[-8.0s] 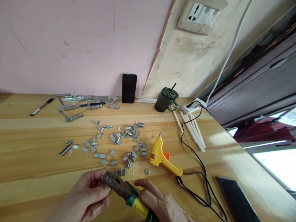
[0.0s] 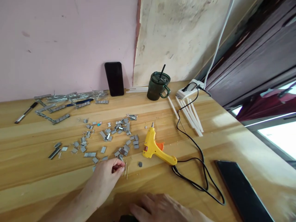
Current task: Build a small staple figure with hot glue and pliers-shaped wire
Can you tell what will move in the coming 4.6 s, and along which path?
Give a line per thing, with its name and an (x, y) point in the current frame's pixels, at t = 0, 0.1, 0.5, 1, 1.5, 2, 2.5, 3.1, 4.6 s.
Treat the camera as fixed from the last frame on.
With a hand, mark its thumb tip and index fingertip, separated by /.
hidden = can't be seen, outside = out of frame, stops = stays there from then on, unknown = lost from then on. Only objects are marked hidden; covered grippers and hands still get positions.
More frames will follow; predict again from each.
yellow-green handled pliers: (127, 219) (127, 219) (127, 219) (127, 219) (127, 219) (127, 219) (134, 189) (134, 195) (132, 187)
long thin metal wire: hidden hidden hidden hidden hidden hidden (94, 171) (104, 177) hidden
left hand: (123, 166)/(125, 170) (121, 165)/(123, 170) (118, 180)/(128, 173) (118, 179)/(128, 169) (118, 183)/(128, 169) (113, 172)/(123, 168) (101, 171)/(105, 157) (106, 179)/(107, 161) (103, 184)/(111, 188)
right hand: outside/(132, 212) outside/(133, 212) (144, 218)/(138, 207) (143, 219)/(137, 209) (143, 218)/(137, 209) (144, 219)/(135, 208) (151, 209)/(135, 175) (151, 212)/(135, 177) (149, 200)/(135, 167)

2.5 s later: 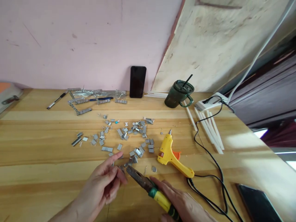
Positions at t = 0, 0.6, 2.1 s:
yellow-green handled pliers: (153, 191) (150, 197) (154, 188)
long thin metal wire: (113, 165) (121, 173) hidden
left hand: (122, 166)/(122, 154) (126, 175)/(121, 158) (125, 179)/(129, 185)
right hand: (164, 217)/(148, 178) (162, 220)/(146, 180) (163, 207)/(151, 170)

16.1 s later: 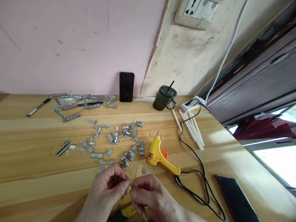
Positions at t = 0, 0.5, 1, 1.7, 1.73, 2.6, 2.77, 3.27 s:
long thin metal wire: (129, 184) (130, 185) (126, 175) (131, 186) (131, 186) (133, 187) (133, 187) (133, 184)
left hand: (133, 179)/(127, 182) (131, 182)/(128, 190) (132, 183)/(127, 183) (136, 189)/(132, 193) (136, 189)/(132, 193) (135, 187)/(135, 199) (136, 189)/(132, 204) (133, 185)/(127, 202)
right hand: (132, 195)/(138, 206) (136, 195)/(137, 203) (136, 184)/(136, 193) (131, 186)/(131, 179) (131, 186)/(131, 180) (134, 183)/(137, 181) (135, 185)/(137, 182) (137, 176)/(138, 179)

